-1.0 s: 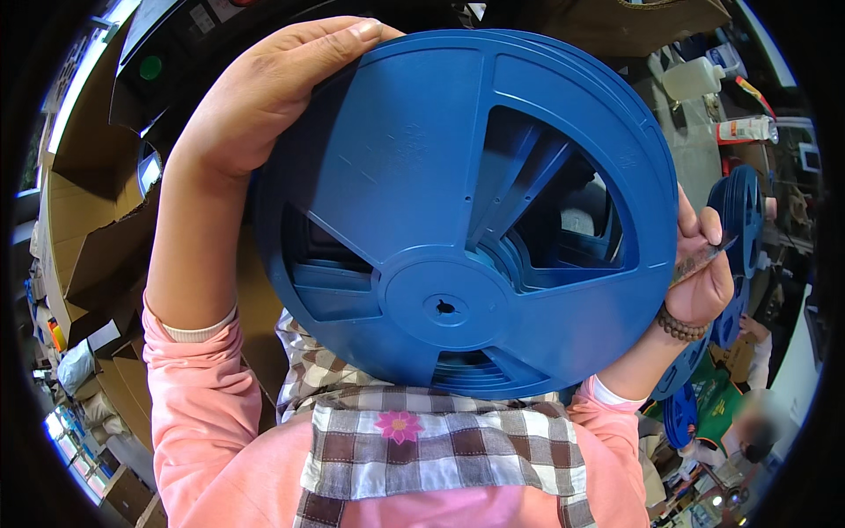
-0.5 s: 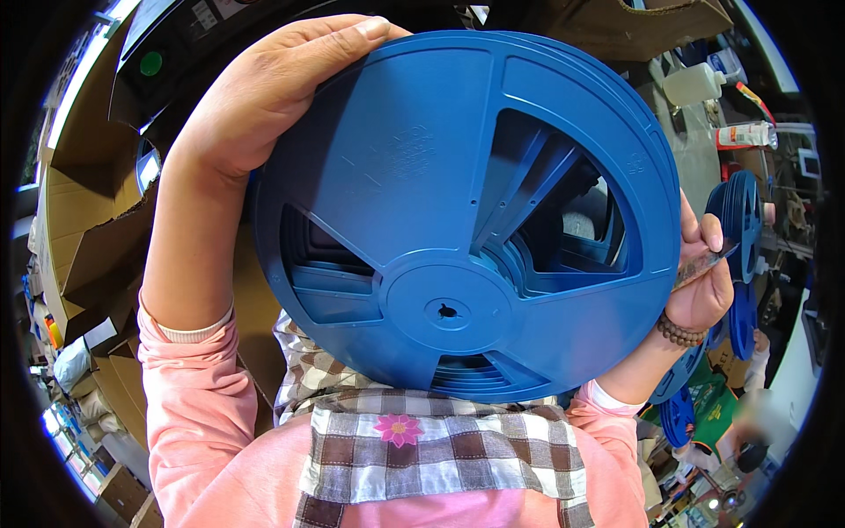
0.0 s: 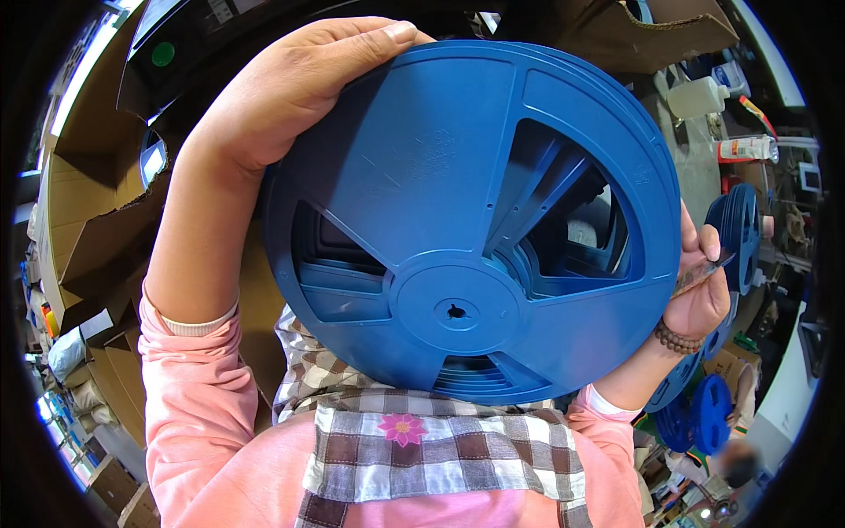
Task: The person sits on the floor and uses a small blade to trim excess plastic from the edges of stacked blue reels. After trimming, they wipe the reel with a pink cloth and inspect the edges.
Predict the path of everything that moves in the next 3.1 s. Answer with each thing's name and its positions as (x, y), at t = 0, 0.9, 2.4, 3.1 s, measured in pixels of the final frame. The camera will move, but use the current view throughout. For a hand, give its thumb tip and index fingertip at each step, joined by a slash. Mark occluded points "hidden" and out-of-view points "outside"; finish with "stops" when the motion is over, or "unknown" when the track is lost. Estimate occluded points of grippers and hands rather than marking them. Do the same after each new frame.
stack of blue plastic reels: (473, 227) (500, 221) (504, 236) (497, 240)
left hand: (407, 30)/(437, 53) (362, 15)/(409, 19) (272, 171)/(327, 39) (250, 180)/(314, 27)
right hand: (723, 264)/(713, 259) (733, 277)/(728, 265) (719, 219)/(716, 217) (646, 225)/(646, 204)

